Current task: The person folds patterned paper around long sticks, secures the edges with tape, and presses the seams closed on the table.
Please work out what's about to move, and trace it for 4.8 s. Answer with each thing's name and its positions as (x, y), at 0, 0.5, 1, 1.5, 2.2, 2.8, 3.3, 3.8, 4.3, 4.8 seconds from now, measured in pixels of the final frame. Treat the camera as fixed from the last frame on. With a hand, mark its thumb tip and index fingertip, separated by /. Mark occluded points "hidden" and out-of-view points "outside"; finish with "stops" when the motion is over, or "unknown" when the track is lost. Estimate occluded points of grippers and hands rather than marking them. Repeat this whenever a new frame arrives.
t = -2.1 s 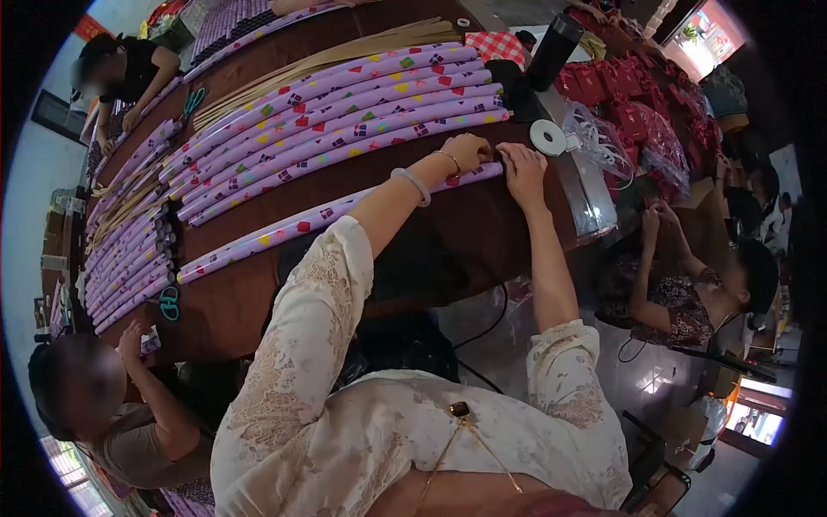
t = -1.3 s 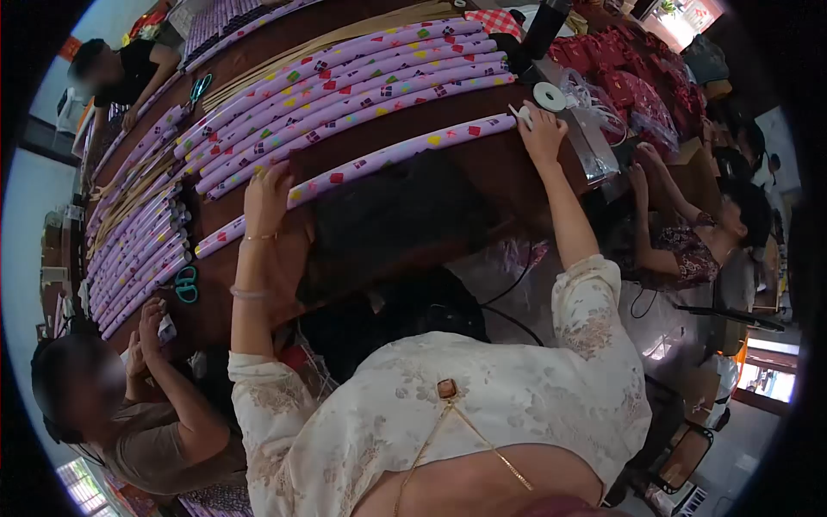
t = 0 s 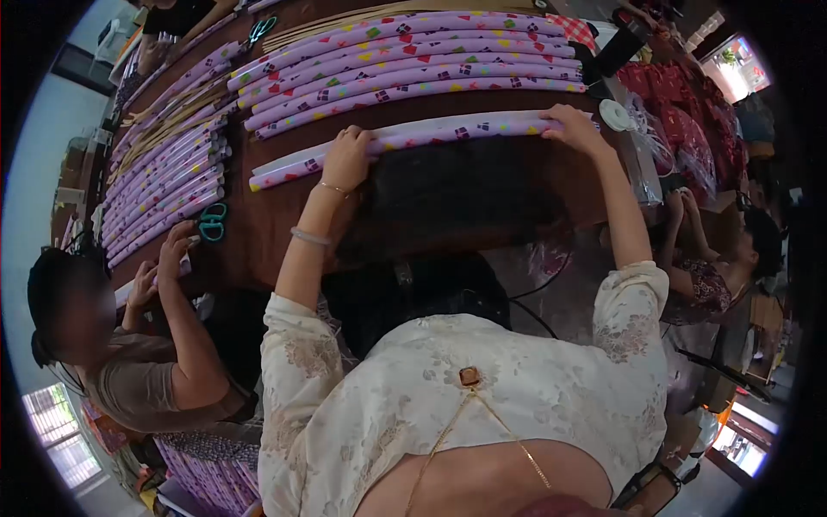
purple patterned paper roll: (433, 131) (437, 132) (437, 135) (401, 138) (392, 141) (377, 141) stops
left hand: (369, 156)/(371, 138) (366, 158)/(381, 138) (372, 159)/(380, 144) (270, 152)/(260, 139) (259, 169)/(257, 161) stops
right hand: (546, 135)/(543, 116) (554, 140)/(554, 123) (547, 144)/(544, 124) (527, 148)/(511, 122) (284, 159)/(281, 152) (270, 165)/(270, 161) (261, 168)/(263, 161) stops

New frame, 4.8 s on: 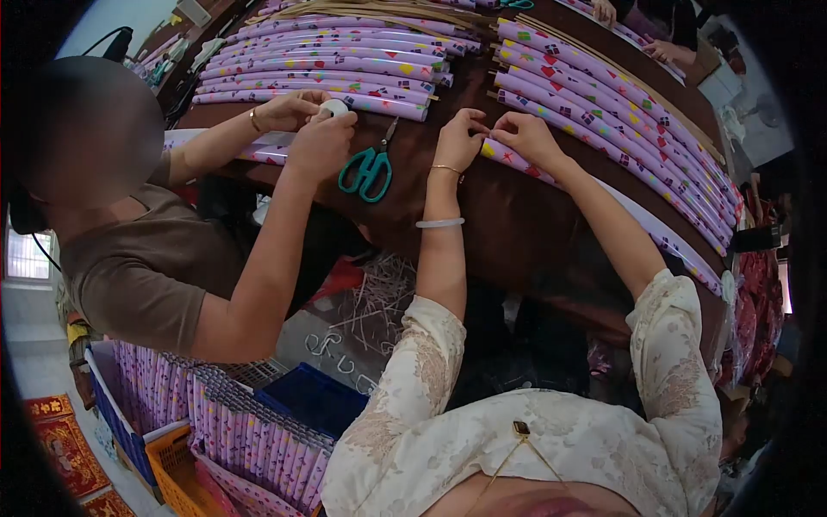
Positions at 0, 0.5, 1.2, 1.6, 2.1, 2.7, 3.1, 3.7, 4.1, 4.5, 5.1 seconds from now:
purple patterned paper roll: (618, 200) (603, 193) (627, 212) (624, 211) (612, 204) (640, 218) (645, 219) (644, 219) (650, 223) (641, 217) (642, 220)
white tape backing strip: hidden (537, 143) (714, 344) (710, 260) hidden hidden hidden hidden hidden hidden hidden
left hand: (485, 134)/(481, 117) (483, 133)/(478, 114) (483, 134)/(480, 117) (482, 131)/(478, 118) (480, 133)/(477, 120) (486, 132)/(478, 124) (491, 128)/(506, 114) (558, 191)/(572, 178) (558, 190)/(570, 178) stops
right hand: (493, 135)/(498, 129) (554, 142)/(557, 142) (728, 382)/(726, 385) (723, 275)/(723, 268) (587, 177)/(581, 165) (586, 179)/(578, 175) (585, 177)/(577, 172) (590, 174)/(583, 170) (589, 172)/(586, 162) (667, 209)/(666, 203) (703, 260)/(704, 260)

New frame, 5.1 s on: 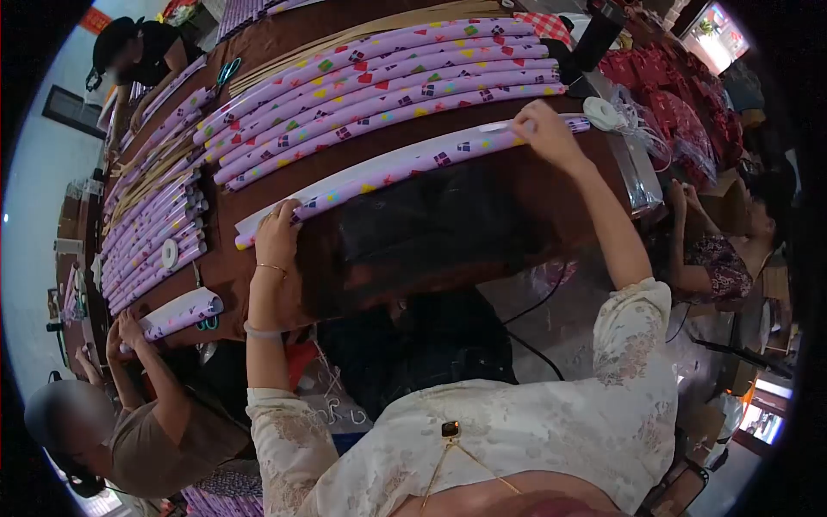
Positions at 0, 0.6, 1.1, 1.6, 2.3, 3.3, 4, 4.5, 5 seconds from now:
white tape backing strip: (495, 127) (736, 153) (638, 117) hidden hidden hidden hidden hidden hidden
left hand: (297, 226)/(296, 205) (295, 225)/(295, 206) (296, 227)/(295, 206) (295, 225)/(295, 205) (294, 226)/(293, 204) (294, 226)/(285, 210) (286, 232)/(274, 211) (267, 285)/(250, 275) (254, 281)/(244, 280)

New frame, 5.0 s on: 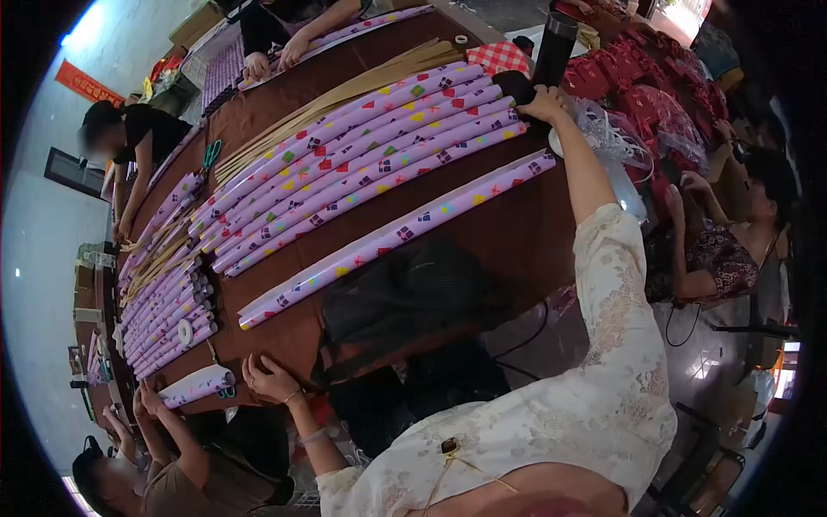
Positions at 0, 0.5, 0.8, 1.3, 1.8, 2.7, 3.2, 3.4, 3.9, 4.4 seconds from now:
right hand: (515, 110)/(538, 86) (524, 104)/(544, 82) (563, 54)/(558, 52) (507, 49)/(511, 46) (515, 109)/(539, 94) (557, 95)/(561, 88) (547, 60)/(547, 56) (503, 29)/(504, 26) (354, 88)/(352, 83) (356, 97)/(352, 86)

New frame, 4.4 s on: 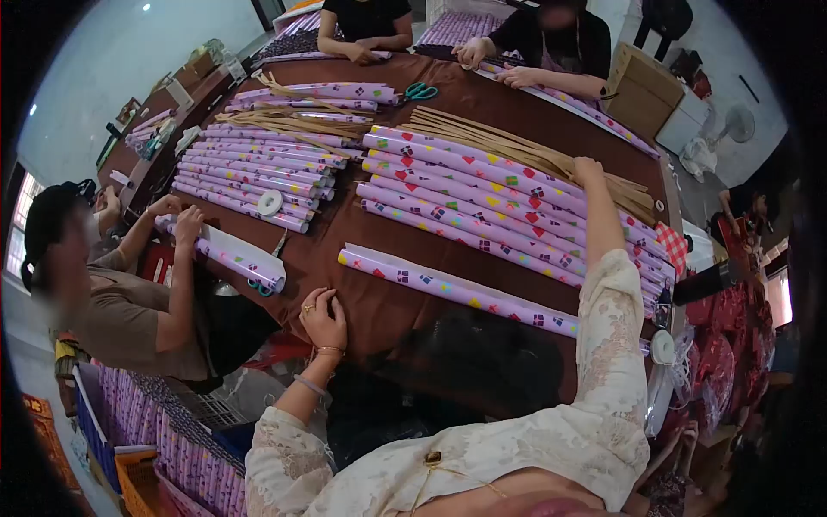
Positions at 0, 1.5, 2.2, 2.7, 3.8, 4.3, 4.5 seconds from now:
long brown flat stick: hidden (489, 116) (349, 122) (476, 347) (521, 296) (515, 301) (513, 301)
left hand: (334, 300)/(330, 292) (332, 296)/(326, 282) (268, 283)/(228, 266) (303, 316)/(316, 314) (339, 237)/(338, 233) (343, 245)/(340, 243) (342, 248)/(341, 247)
right hand: (572, 178)/(576, 167) outside/(559, 5) outside (670, 383)/(666, 380) (647, 342)/(648, 341) (641, 346)/(643, 347) (642, 345)/(642, 346)

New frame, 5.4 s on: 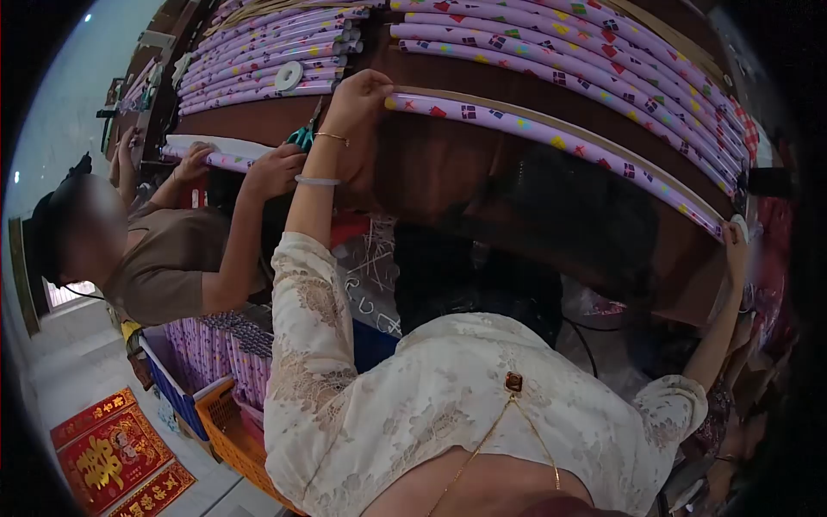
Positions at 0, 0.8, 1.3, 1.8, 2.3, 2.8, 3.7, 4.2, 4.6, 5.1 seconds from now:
long brown flat stick: (581, 132) (582, 130) (586, 130) (586, 134) (583, 136) (575, 140) (574, 143) (581, 142) (561, 136) (572, 149)
left hand: (390, 86)/(390, 82) (392, 89)/(384, 79) (394, 88)/(386, 84) (392, 92)/(391, 87) (389, 92)/(390, 86) (389, 96)/(386, 89) (388, 102)/(387, 92) (382, 103)/(383, 94) (385, 97)/(382, 90) (374, 84)/(377, 75)

